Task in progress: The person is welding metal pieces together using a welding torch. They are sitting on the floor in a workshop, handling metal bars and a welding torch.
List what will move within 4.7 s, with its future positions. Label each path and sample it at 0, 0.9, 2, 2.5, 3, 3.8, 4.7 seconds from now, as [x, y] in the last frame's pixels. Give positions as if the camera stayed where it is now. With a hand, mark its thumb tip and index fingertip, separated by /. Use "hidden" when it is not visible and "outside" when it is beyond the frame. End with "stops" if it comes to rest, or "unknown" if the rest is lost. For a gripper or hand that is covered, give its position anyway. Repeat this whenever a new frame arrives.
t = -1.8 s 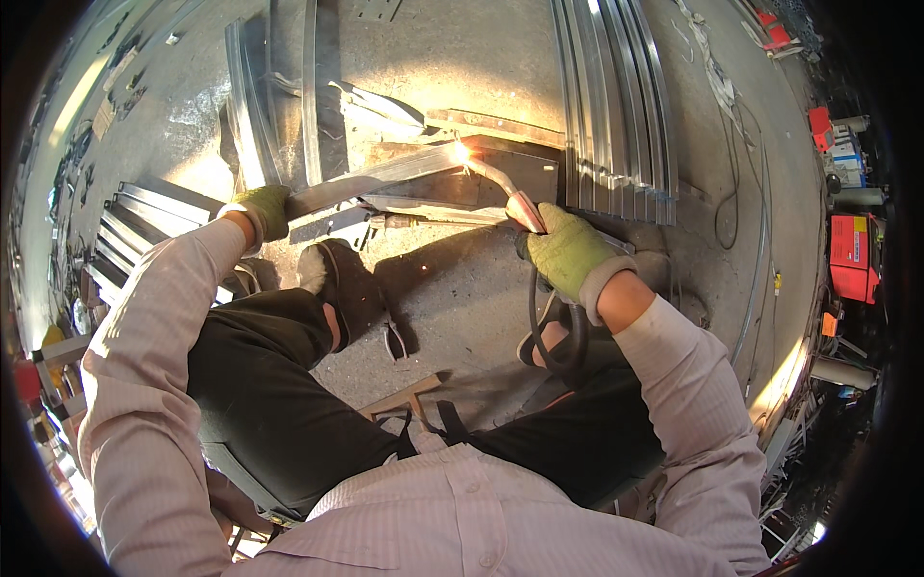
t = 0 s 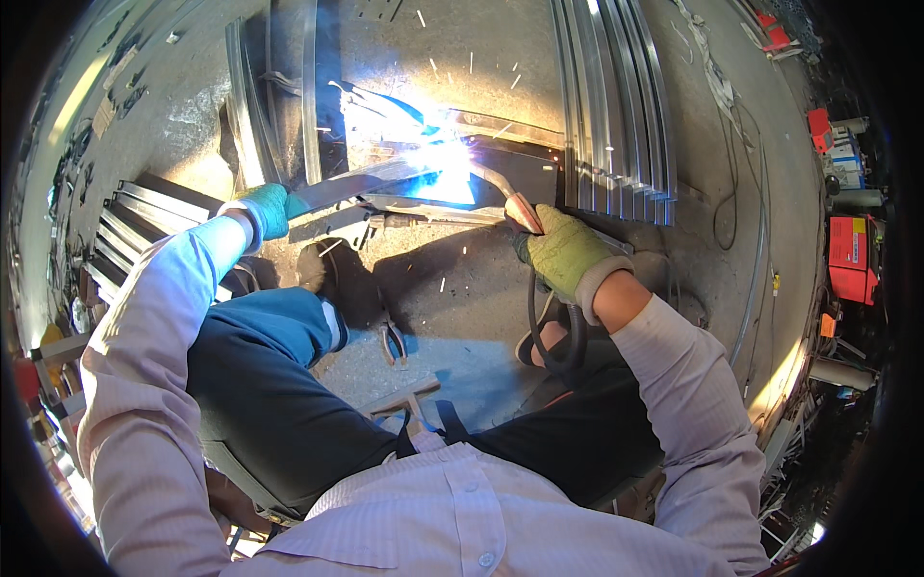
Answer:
welding torch with red handle: [520, 211] [523, 195] [552, 136] [572, 137] [578, 171] [553, 199] [534, 220]
square steel tube with welded end: [354, 183] [355, 180] [140, 244] [140, 442] [176, 390] [206, 340] [160, 308]
left hand: [280, 222]/[280, 211] [277, 221]/[288, 200] [167, 272]/[155, 266] [158, 425]/[167, 434] [225, 381]/[217, 380] [217, 330]/[221, 337] [202, 302]/[209, 305]
right hand: [525, 240]/[529, 235] [517, 211]/[526, 215] [558, 181]/[558, 152] [565, 189]/[565, 150] [561, 215]/[563, 188] [532, 231]/[535, 211] [507, 251]/[516, 240]

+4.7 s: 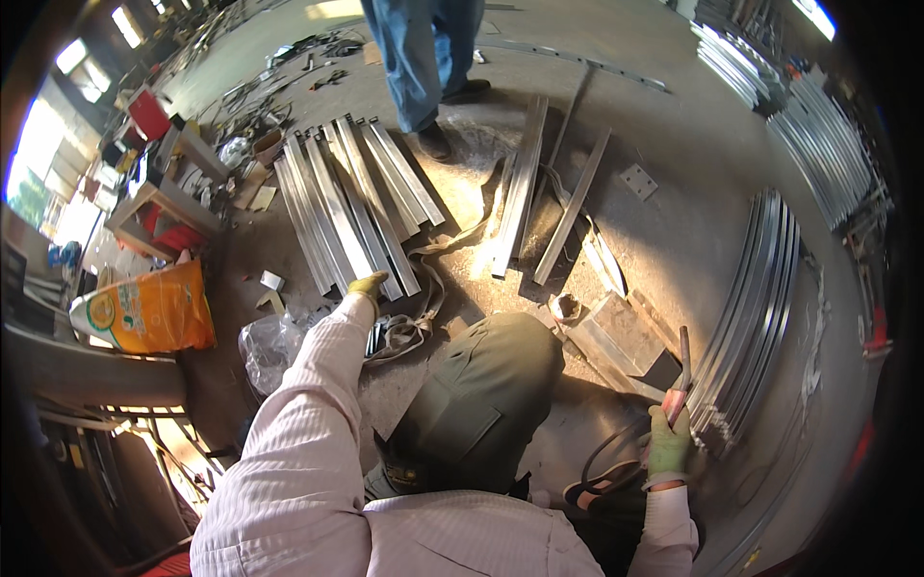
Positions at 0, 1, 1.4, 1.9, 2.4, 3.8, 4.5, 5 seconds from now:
welding torch with red handle: [674, 401] [658, 396] [630, 404] [564, 432] [553, 371] stops
beige webbing strap: [430, 288] [430, 288] [430, 288] [430, 288] [430, 288] [430, 288] [442, 308] [444, 280]
left hand: [386, 271]/[385, 277] [387, 388]/[378, 382] [369, 357]/[366, 354] [378, 343]/[365, 342] [378, 338]/[359, 329] [366, 348]/[360, 340] [431, 388]/[437, 373] [392, 338]/[375, 332]
right hand: [658, 408]/[663, 406] [644, 404]/[652, 390] [619, 417]/[625, 415] [550, 439]/[565, 431] [551, 451]/[560, 442] [556, 446]/[555, 439] stops

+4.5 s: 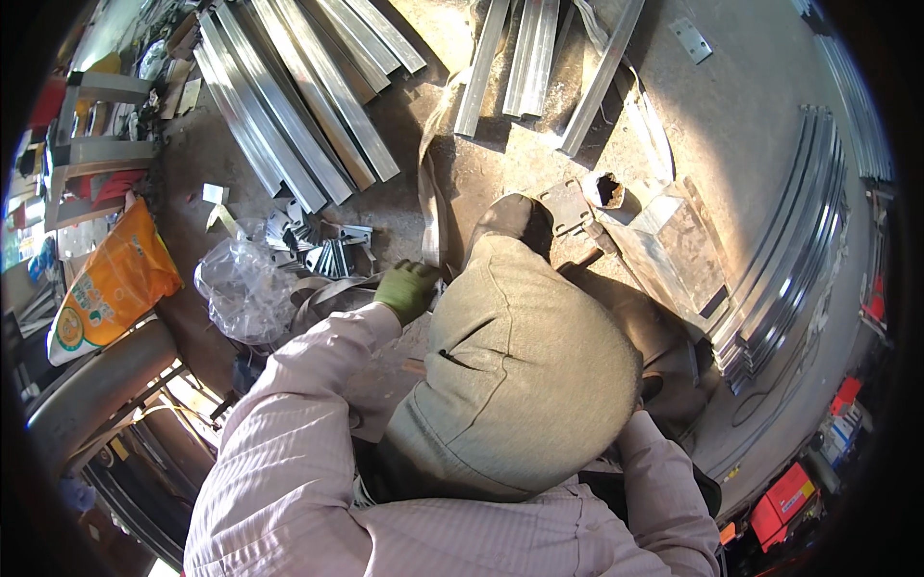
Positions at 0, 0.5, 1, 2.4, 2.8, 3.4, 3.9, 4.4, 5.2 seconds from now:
small bent metal bracket: hidden hidden hidden hidden [427, 232] [602, 205] [609, 273] hidden hidden
left hand: [427, 293]/[434, 271] [371, 231]/[349, 224] [335, 262]/[334, 237] [394, 248]/[390, 235] [426, 242]/[427, 223] [590, 224]/[608, 188] [405, 233]/[398, 222] [357, 250]/[343, 256] [364, 255]/[354, 253]
right hand: [583, 368]/[583, 354] [582, 366]/[584, 355] [581, 364]/[582, 364] [582, 366]/[586, 352] [583, 362]/[586, 348] [617, 239]/[615, 203] [604, 258]/[595, 246] [595, 288]/[583, 283] [595, 304]/[584, 298]

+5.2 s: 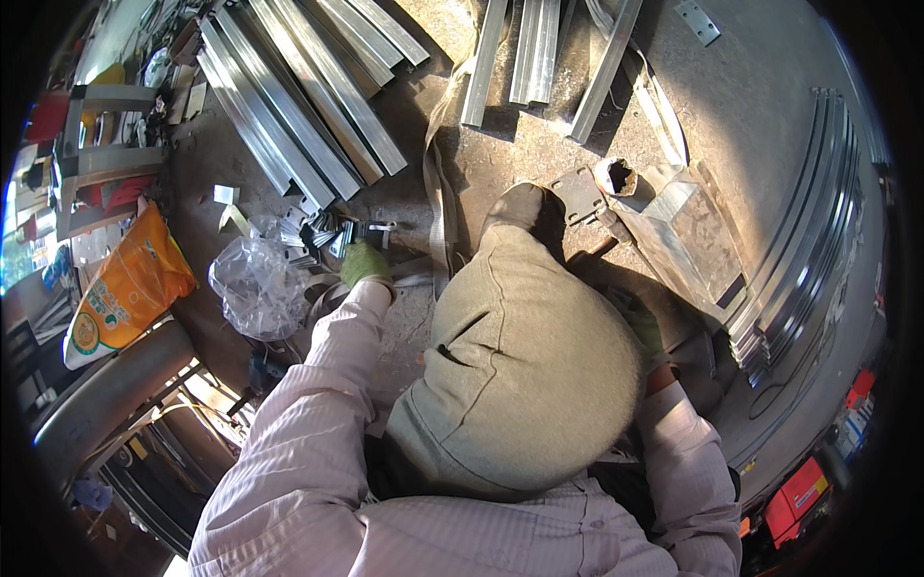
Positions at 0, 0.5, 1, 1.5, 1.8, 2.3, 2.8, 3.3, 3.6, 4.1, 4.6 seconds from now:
small bent metal bracket: hidden hidden hidden hidden hidden hidden hidden [686, 372] [708, 354] [737, 329] [728, 284]
flat slotted metal plate: hidden hidden hidden hidden hidden [388, 231] [406, 228] [501, 73] [724, 328] [700, 281] [674, 253]
left hand: [376, 249]/[366, 247] [387, 243]/[382, 240] [390, 239]/[390, 240] [395, 205]/[390, 206] [403, 227]/[408, 231] [400, 243]/[395, 233] [411, 256]/[402, 215] [553, 163]/[547, 74] [744, 401]/[768, 362] [729, 339]/[725, 307] [712, 281]/[709, 265]
right hand: [608, 295]/[597, 288] [607, 301]/[598, 297] [614, 303]/[601, 307] [614, 335]/[608, 321] [613, 335]/[606, 326] [614, 333]/[608, 323] [612, 332]/[606, 323] [700, 356]/[693, 328] [769, 375]/[767, 346] [749, 315]/[741, 304] [718, 273]/[721, 264]

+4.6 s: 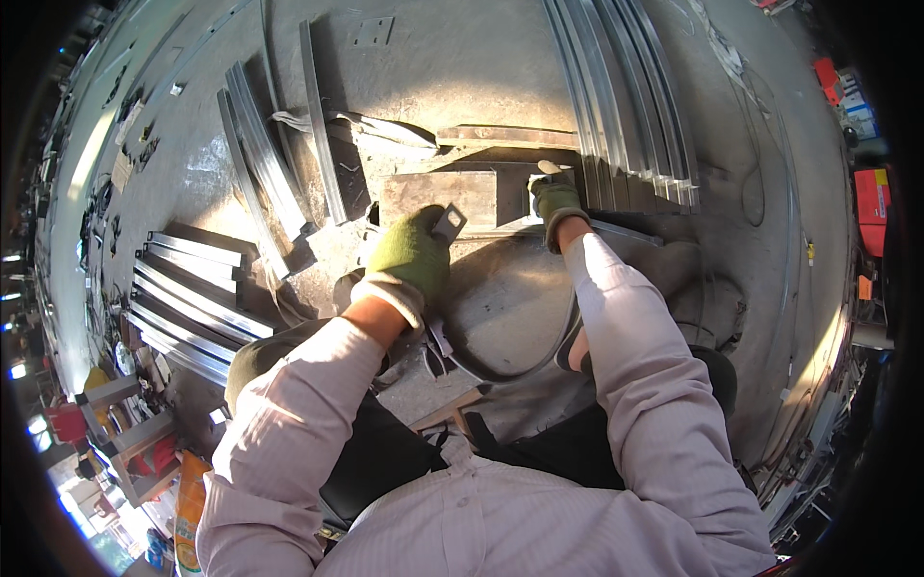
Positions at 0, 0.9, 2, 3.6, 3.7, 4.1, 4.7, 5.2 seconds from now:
square steel tube: [248, 188] [248, 188] [254, 197] hidden hidden [321, 26] [288, 83] [270, 121]
small bent metal bracket: [553, 179] [524, 195] stops
flat slotted metal plate: [449, 224] hidden [474, 209] hidden hidden hidden hidden [451, 193]
left hand: [444, 225]/[444, 213] [432, 206]/[445, 178] [296, 256]/[292, 259] unknown
right hand: [532, 182]/[533, 172] [547, 150]/[549, 118] [460, 364]/[457, 347] [346, 426]/[346, 330] [351, 406]/[382, 284] [427, 258]/[431, 217] [415, 198]/[423, 154] [461, 205]/[451, 178]

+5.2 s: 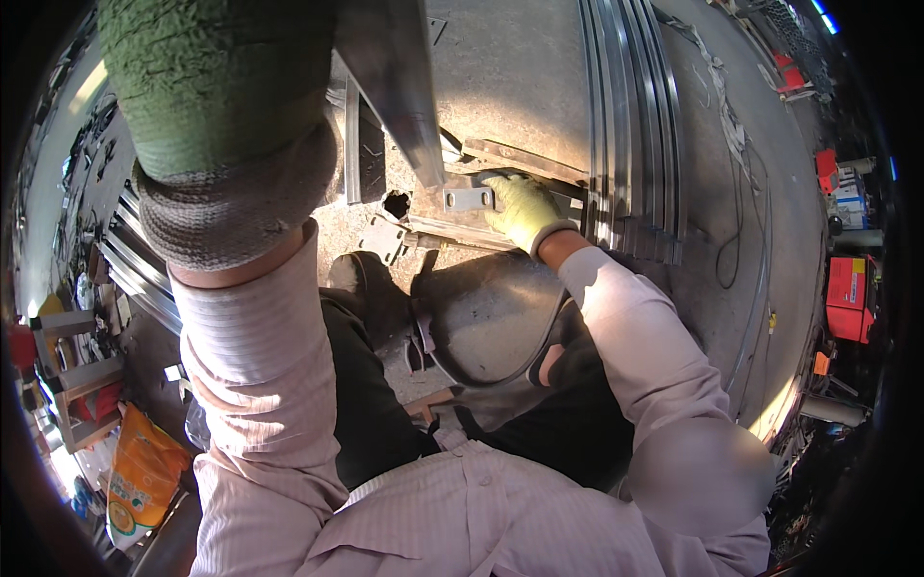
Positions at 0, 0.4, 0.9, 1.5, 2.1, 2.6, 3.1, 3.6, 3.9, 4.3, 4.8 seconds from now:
square steel tube: [393, 79] [336, 99] [388, 109] hidden hidden hidden hidden hidden hidden hidden [516, 151]
left hand: outside outside outside outside outside [627, 9]/outside [637, 13]/outside [642, 24]/outside [646, 30]/outside [648, 36]/outside [531, 36]/outside
right hand: [488, 211]/[483, 185] [467, 215]/[462, 194] [454, 221]/[464, 207] [452, 221]/[464, 222] [450, 215]/[462, 218] [449, 218]/[463, 220] [450, 223]/[462, 219] [450, 222]/[461, 217] [451, 219]/[464, 219] [451, 219]/[465, 220] [452, 364]/[430, 339]

